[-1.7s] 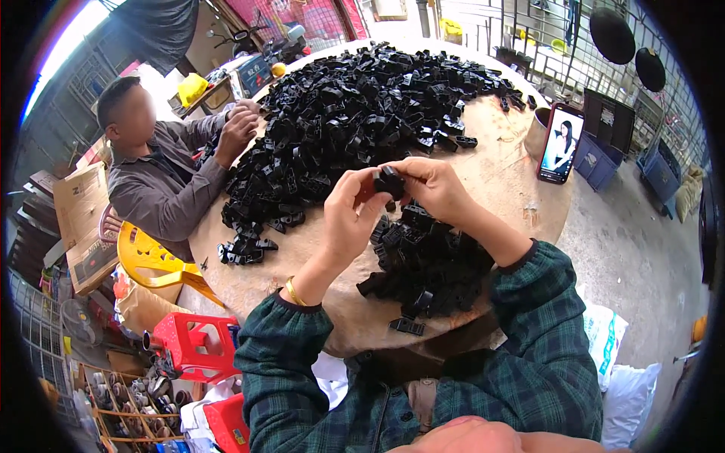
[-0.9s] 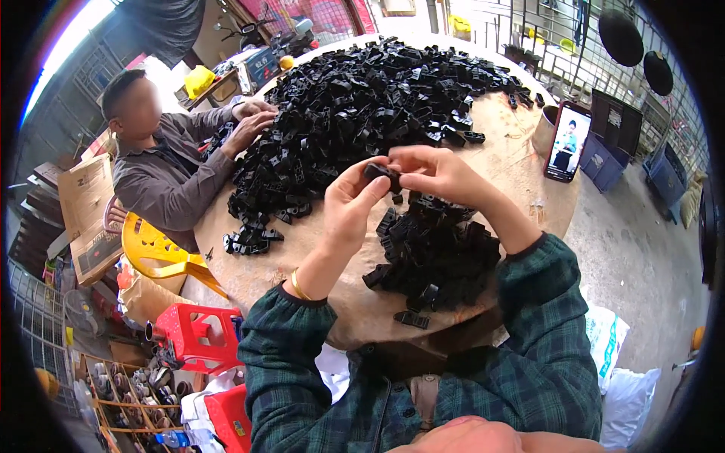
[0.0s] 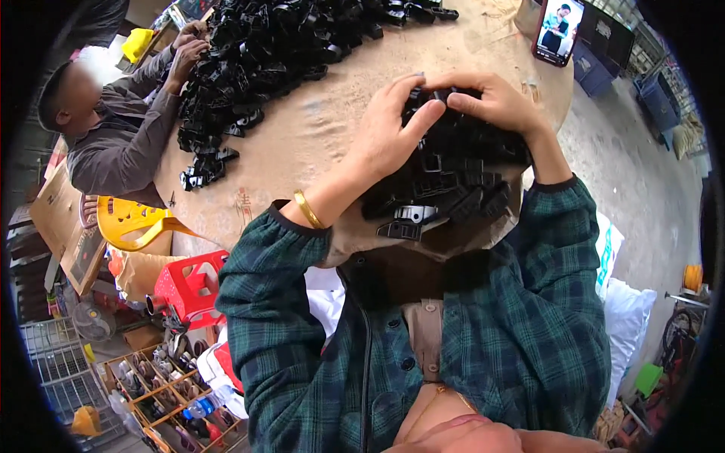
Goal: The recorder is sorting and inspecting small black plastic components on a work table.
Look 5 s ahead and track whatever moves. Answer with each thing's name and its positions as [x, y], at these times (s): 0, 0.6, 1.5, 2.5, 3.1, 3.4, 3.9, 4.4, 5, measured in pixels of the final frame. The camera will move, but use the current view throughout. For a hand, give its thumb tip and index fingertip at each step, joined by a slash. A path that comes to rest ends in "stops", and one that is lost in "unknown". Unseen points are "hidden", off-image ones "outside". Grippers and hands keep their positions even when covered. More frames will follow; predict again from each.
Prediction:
small heap of black plastic parts: [447, 168] [448, 194] [426, 213] hidden hidden hidden hidden hidden hidden
large heap of black plastic parts: [278, 45] [278, 45] [278, 45] [302, 7] outside [314, 0] [308, 8] [296, 3] [296, 3]
black plastic clip: hidden hidden hidden hidden hidden hidden hidden [345, 47] [335, 62]
left hand: [438, 107]/[418, 81] [476, 139]/[472, 115] [381, 73]/[423, 76] [250, 141]/[202, 121] [341, 80]/[271, 59] [346, 80]/[281, 53] [327, 74]/[303, 50] [338, 71]/[322, 46] [335, 73]/[334, 48]
right hand: [447, 105]/[430, 90] [496, 132]/[485, 125] [434, 234]/[446, 170] [481, 195]/[473, 169] outside outside [408, 21]/[404, 7] [368, 26]/[356, 21] [350, 54]/[342, 52]

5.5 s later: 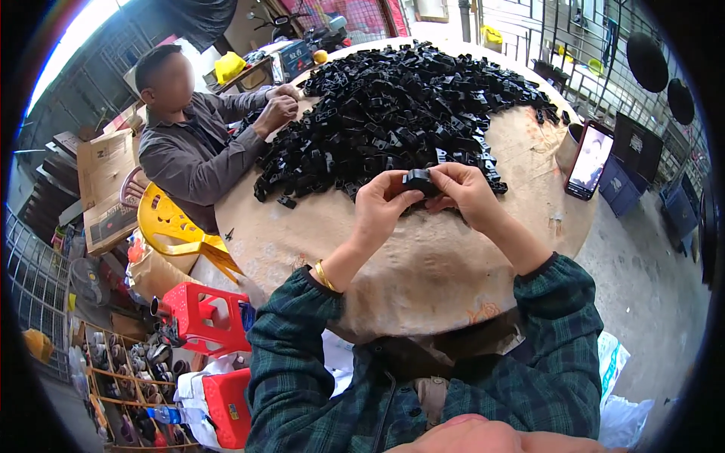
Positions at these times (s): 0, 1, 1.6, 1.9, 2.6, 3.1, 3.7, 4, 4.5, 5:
black plastic clip: [419, 181] [432, 242] [440, 257] stops
black plastic clip: hidden hidden hidden [421, 209] [434, 188] [415, 185] [420, 186] [415, 189] [419, 194] [431, 251]
left hand: [417, 192]/[412, 176] [438, 253]/[443, 224] [399, 216]/[403, 202] [421, 219]/[420, 201] [410, 202]/[422, 183] [407, 191]/[410, 175] [413, 201]/[415, 177] [420, 197]/[415, 171] [420, 203]/[424, 178] [403, 225]/[413, 205]
right hand: [434, 174]/[424, 177] [486, 182]/[485, 173] [476, 190]/[478, 174] [467, 167]/[459, 143] [438, 186]/[433, 168] [427, 202]/[420, 173] [434, 197]/[429, 175] [424, 207]/[421, 184] [426, 219]/[415, 197] [480, 172]/[474, 149]

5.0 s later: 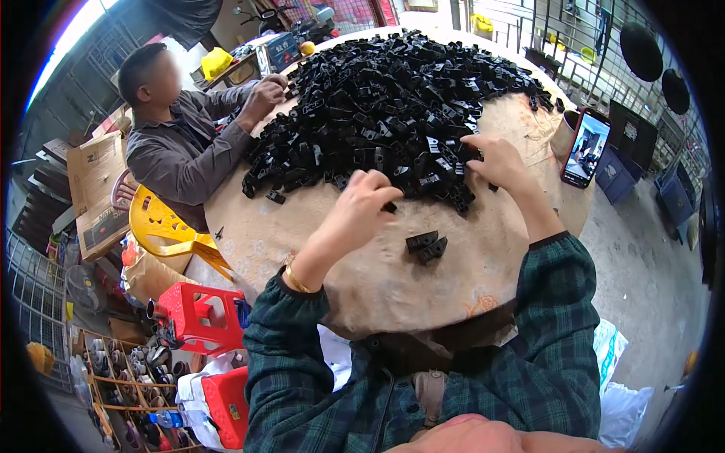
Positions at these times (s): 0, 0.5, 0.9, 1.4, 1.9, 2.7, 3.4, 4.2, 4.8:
black plastic clip: [389, 206] [414, 178] [413, 177] [406, 178] [423, 229] [431, 236] stops
black plastic clip: hidden hidden hidden hidden hidden [469, 200] [436, 177] [429, 160] [452, 200]
left hand: [395, 218]/[404, 197] [411, 196]/[406, 175] [408, 189]/[407, 169] [409, 187]/[405, 161] [428, 237]/[435, 207] [449, 209]/[460, 198] [414, 153]/[425, 152] [430, 168]/[421, 145] [451, 213]/[458, 180]
right hand: [473, 161]/[466, 138] [429, 165]/[423, 165] [431, 161]/[417, 158] [414, 179]/[412, 168] [484, 134]/[489, 128] [488, 139]/[479, 130] [446, 166]/[433, 160] [443, 163]/[436, 153] [476, 140]/[477, 130]

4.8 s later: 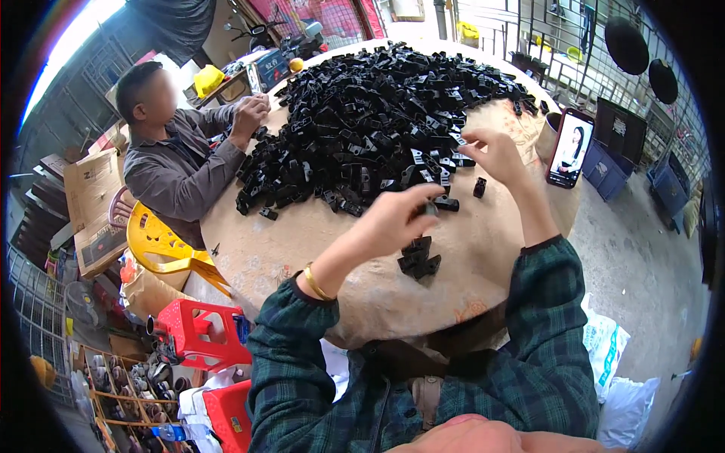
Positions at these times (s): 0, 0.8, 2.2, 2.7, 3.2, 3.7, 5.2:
black plastic clip: [428, 210] [463, 258] stops
black plastic clip: hidden [423, 195] [417, 168] [414, 173] [441, 228] [439, 253] [439, 253]
left hand: [433, 222]/[439, 190] [432, 202]/[426, 189] [411, 180]/[408, 159] [415, 180]/[411, 156] [446, 240]/[452, 205] [449, 235]/[451, 214] [391, 162]/[396, 152]
right hand: [457, 149]/[458, 140] [449, 158]/[442, 139] [426, 183]/[423, 171] [415, 191]/[416, 177] [474, 179]/[486, 166] [451, 145]/[445, 127] [421, 162]/[417, 155]

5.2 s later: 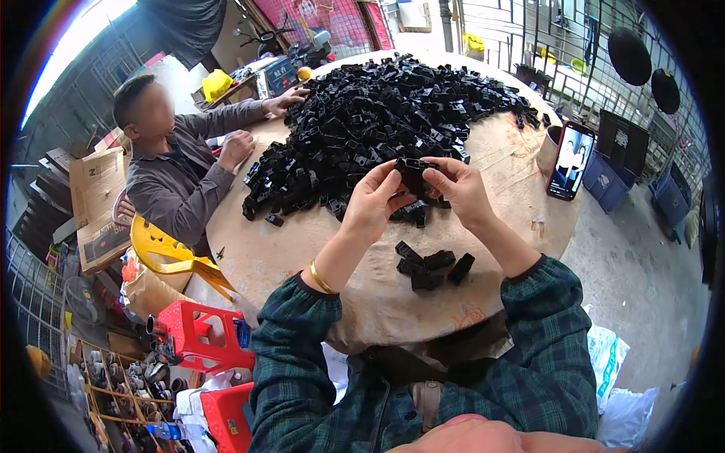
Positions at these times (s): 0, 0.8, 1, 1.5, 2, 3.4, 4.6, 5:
black plastic clip: [412, 172] [405, 182] [405, 180] [422, 247] [442, 259] stops
black plastic clip: hidden hidden hidden hidden [419, 209] [405, 190] [387, 267] [387, 267]
black plastic clip: hidden hidden hidden hidden hidden hidden [424, 207] [400, 182]
left hand: [396, 173]/[402, 163] [412, 185]/[407, 166] [409, 184]/[406, 164] [427, 254]/[427, 236] [420, 209]/[412, 198] [410, 195]/[405, 171] [427, 215]/[427, 201] [402, 185]/[405, 170]
right hand: [425, 173]/[422, 166] [419, 194]/[419, 174] [425, 183]/[422, 160] [452, 183]/[456, 171] [450, 192]/[445, 171] [417, 206]/[414, 176] [456, 162]/[460, 161] [469, 161]/[469, 158]

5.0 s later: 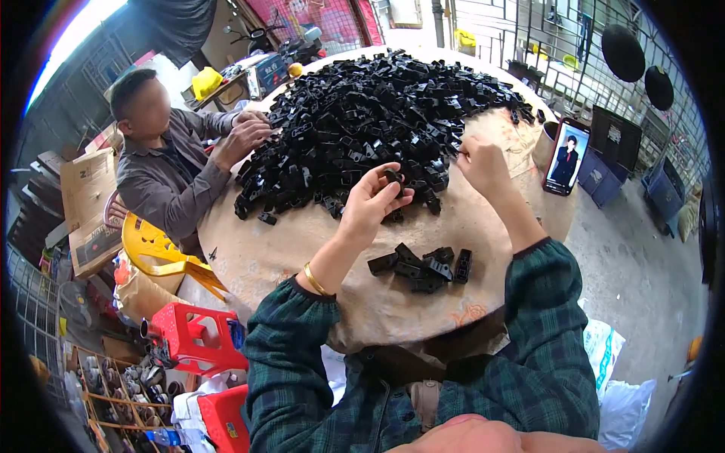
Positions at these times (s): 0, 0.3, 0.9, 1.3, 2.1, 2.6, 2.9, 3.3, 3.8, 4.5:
black plastic clip: [394, 179] [408, 184] [410, 181] [412, 186] [426, 249] stops
black plastic clip: hidden hidden hidden hidden hidden [412, 185] [408, 194] [395, 175] [399, 183] [400, 242]
left hand: [396, 182]/[398, 167] [402, 193]/[404, 175] [404, 194]/[402, 170] [408, 201]/[399, 166] [430, 256]/[429, 241] [420, 218]/[432, 206] [419, 198]/[408, 187] [395, 184]/[392, 166] [402, 194]/[399, 176] [405, 253]/[405, 236]
right hand: [462, 157]/[463, 154] [426, 189]/[418, 161] [419, 190]/[415, 165] [409, 198]/[412, 179] [457, 149]/[460, 148] [448, 153]/[448, 142] [456, 154]/[455, 145] [417, 184]/[411, 154] [417, 196]/[403, 171] [438, 165]/[433, 158]

